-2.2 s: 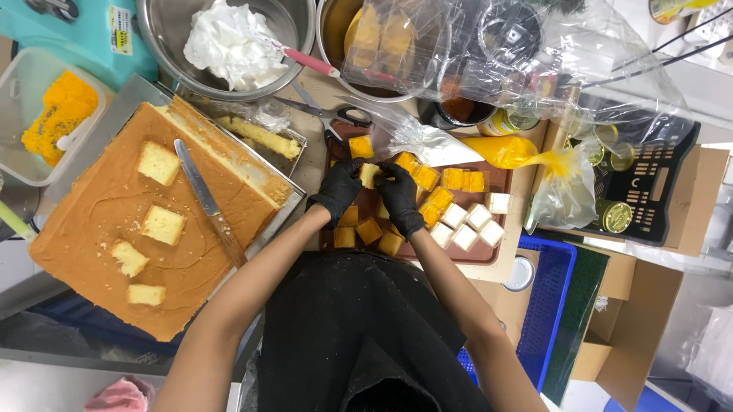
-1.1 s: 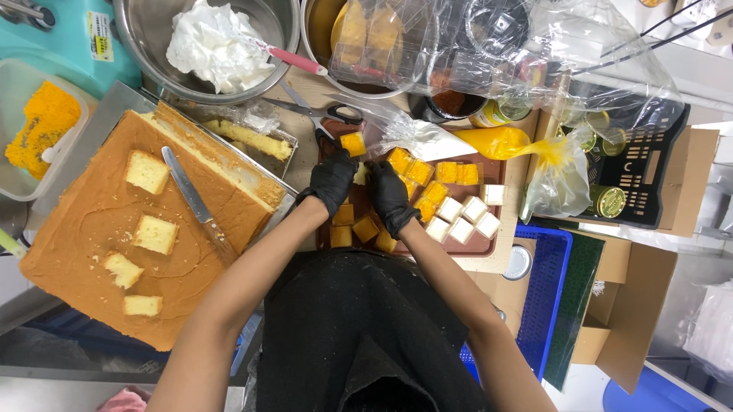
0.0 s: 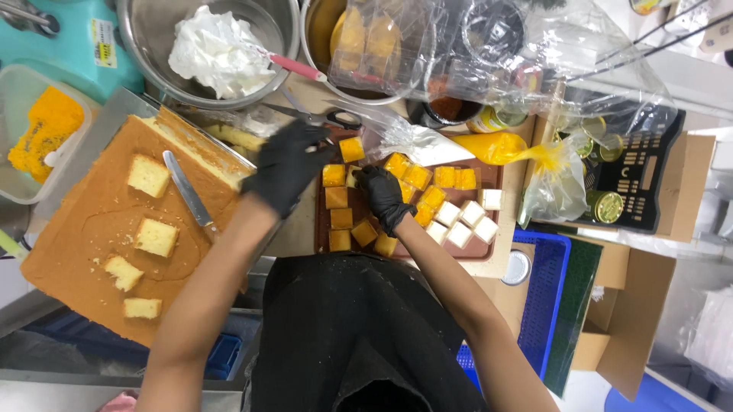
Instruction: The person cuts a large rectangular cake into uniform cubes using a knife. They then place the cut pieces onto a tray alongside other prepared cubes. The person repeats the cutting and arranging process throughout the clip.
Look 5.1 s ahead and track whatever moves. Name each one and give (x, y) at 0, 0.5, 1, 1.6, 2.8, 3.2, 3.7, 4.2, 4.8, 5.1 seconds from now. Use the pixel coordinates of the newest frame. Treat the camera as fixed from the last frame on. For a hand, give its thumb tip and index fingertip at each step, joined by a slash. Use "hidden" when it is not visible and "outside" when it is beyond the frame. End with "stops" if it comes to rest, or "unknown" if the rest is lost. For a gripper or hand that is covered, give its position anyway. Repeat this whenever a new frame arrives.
square sponge cake piece: (156, 237) (156, 237) (216, 189) (338, 178) (330, 173) stops
square sponge cake piece: (148, 175) (148, 175) (148, 175) (148, 175) (148, 175) (148, 175) (148, 175) (148, 175) (150, 174) (257, 149)
left hand: (334, 151)/(327, 131) (161, 271)/(108, 238) (234, 215)/(190, 167) (320, 184)/(327, 171) (331, 155)/(324, 168) (319, 155)/(316, 155) (314, 161)/(316, 155) (159, 176)/(109, 149) (165, 190)/(134, 158) (257, 163)/(241, 130)
right hand: (352, 181)/(356, 171) (350, 190)/(350, 185) (380, 164)/(380, 154) (341, 172)/(346, 160) (331, 178)/(334, 167) (337, 180)/(337, 169) (338, 175)/(340, 169) (326, 180)/(333, 177) (424, 163)/(415, 151) (375, 172)/(374, 155)

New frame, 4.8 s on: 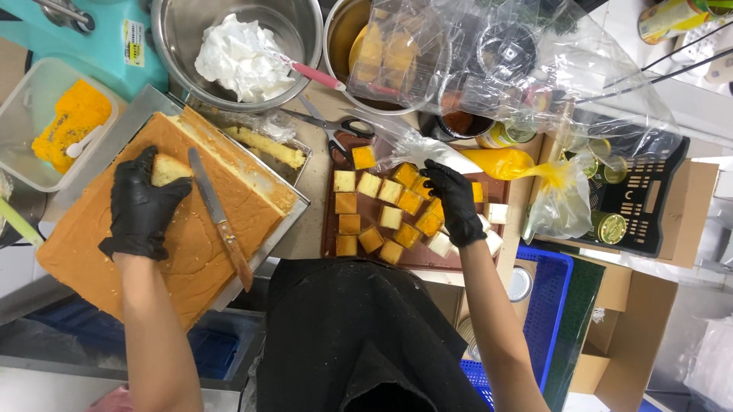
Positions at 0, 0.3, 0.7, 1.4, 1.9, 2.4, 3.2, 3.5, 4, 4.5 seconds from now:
square sponge cake piece: (170, 171) (275, 151) (358, 155) (362, 159) (365, 160) (364, 163) (366, 161) (365, 160) (364, 162) (358, 164)
left hand: (184, 186)/(157, 154) (275, 164)/(262, 132) (367, 164)/(357, 141) (355, 159)/(355, 146) (363, 146)/(353, 145) (353, 163)/(358, 153) (356, 165)/(358, 155) (358, 161)/(356, 157) stops
right hand: (436, 174)/(428, 162) (388, 180)/(388, 163) (367, 156)/(371, 145) (364, 159)/(373, 144) (365, 161)/(371, 150) (370, 153)/(373, 147) (366, 161)/(371, 144) (368, 164)/(369, 152) (365, 157)/(375, 144) (364, 150)/(373, 142)

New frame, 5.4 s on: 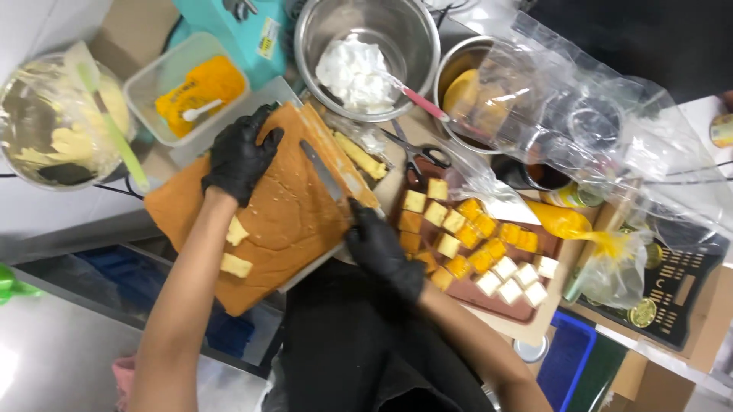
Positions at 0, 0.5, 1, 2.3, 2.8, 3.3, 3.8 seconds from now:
knife with wooden handle: (339, 197) (326, 160) stops
large rectangular sponge cake: (261, 208) (252, 214) (246, 213) (250, 206) (250, 201) (244, 200) (233, 189)
left hand: (278, 134)/(269, 108) (283, 128)/(276, 116) (284, 125)/(275, 113) (283, 125)/(272, 112) (286, 126)/(274, 109) (286, 129)/(276, 113) (319, 238)/(310, 190)
right hand: (347, 233)/(349, 201) (327, 187)/(329, 161) (327, 190)/(328, 162) (324, 195)/(327, 164) stops

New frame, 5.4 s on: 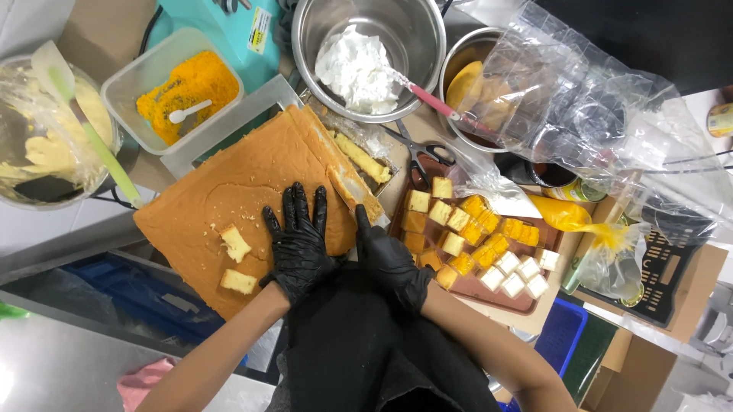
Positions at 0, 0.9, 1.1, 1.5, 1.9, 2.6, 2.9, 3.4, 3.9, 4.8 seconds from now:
knife with wooden handle: (350, 204) (367, 228) (374, 240) (363, 222) (398, 256) (347, 174) (337, 154) (341, 165) (363, 213) (391, 260)
large rectangular sponge cake: (254, 213) (254, 213) (254, 213) (254, 213) (254, 213) (263, 235) (258, 231) (255, 230) (247, 234) (255, 240)
long sponge cake strip: hidden hidden hidden (325, 164) (325, 164) (319, 177) (315, 180) (317, 189) (324, 199) (328, 197)
left hand: (328, 259)/(321, 190) (339, 249)/(319, 184) (339, 247)/(317, 180) (347, 242)/(314, 182) (350, 242)/(315, 182) (284, 139)/(286, 109) (281, 136)/(289, 111) (284, 145)/(298, 122) (289, 155)/(306, 136) (307, 151)/(311, 142)
right hand: (363, 242)/(363, 207) (387, 267)/(384, 232) (389, 278)/(389, 250) (377, 258)/(371, 235) (417, 305)/(418, 267) (363, 195)/(362, 180) (353, 180)/(351, 167) (359, 192)/(355, 179) (391, 228)/(381, 214) (419, 274)/(413, 263)

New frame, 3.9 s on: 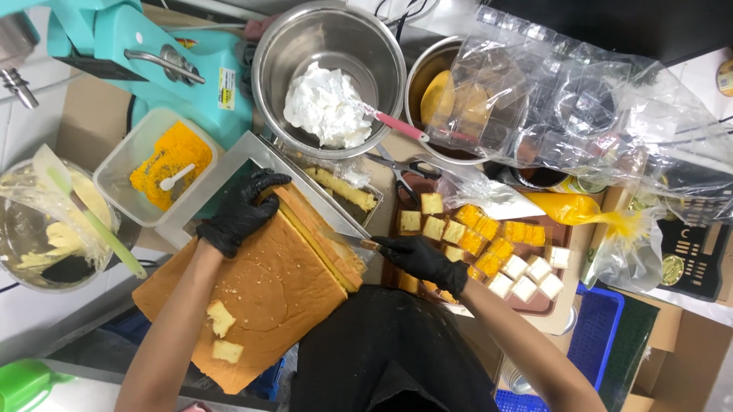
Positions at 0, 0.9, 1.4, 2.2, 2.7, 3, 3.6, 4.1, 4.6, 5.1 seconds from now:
knife with wooden handle: (359, 241) (396, 281) (375, 256) (339, 231) (348, 218) (323, 210) (348, 230) (372, 250) (374, 259) (379, 262)
left hand: (272, 203)/(285, 181) (288, 196)/(293, 184) (288, 195)/(294, 183) (284, 204)/(287, 189) (286, 199)/(289, 184) (280, 196)/(290, 184) (287, 202)/(291, 187) (287, 208)/(287, 197) (291, 211)/(293, 197) (284, 219)/(297, 204)
right hand: (389, 252)/(376, 240) (426, 292)/(419, 280) (404, 275)/(394, 260) (374, 247)/(361, 231) (377, 232)/(369, 220) (355, 227)/(349, 215) (373, 242)/(364, 228) (407, 260)/(394, 250) (409, 272)/(395, 266) (411, 278)/(400, 268)

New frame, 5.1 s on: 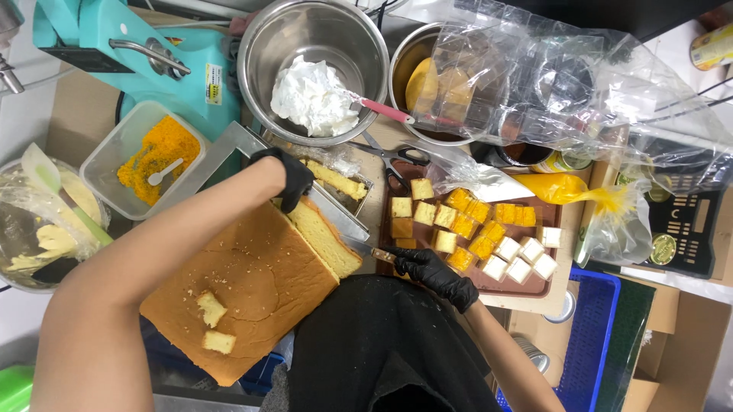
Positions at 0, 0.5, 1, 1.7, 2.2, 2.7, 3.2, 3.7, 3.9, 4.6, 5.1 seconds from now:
knife with wooden handle: (369, 250) (373, 251) (370, 214) (307, 244) (312, 237) (314, 238) (317, 241) (303, 242) (293, 244) (315, 241) (304, 252)
long sponge cake strip: (315, 230) (323, 233) (221, 270) (234, 258) (227, 261) (223, 265) (218, 263) (213, 268) (215, 268) (221, 257) (226, 259)
left hand: (271, 208)/(285, 194) (262, 214)/(269, 204) (200, 296)/(196, 266) (282, 233)/(258, 207) (279, 226)/(248, 205) (274, 219)/(250, 205) (256, 241)/(218, 218) (256, 233)/(219, 216) (256, 232)/(224, 217) (272, 227)/(227, 203) (258, 243)/(225, 218)
right hand: (401, 264)/(390, 255) (410, 267)/(399, 254) (410, 238)/(399, 227) (344, 280)/(326, 250) (332, 276)/(326, 246) (338, 283)/(327, 248) (350, 283)/(341, 254) (333, 278)/(317, 251) (321, 270)/(302, 249) (346, 278)/(327, 245) (320, 284)/(321, 255)

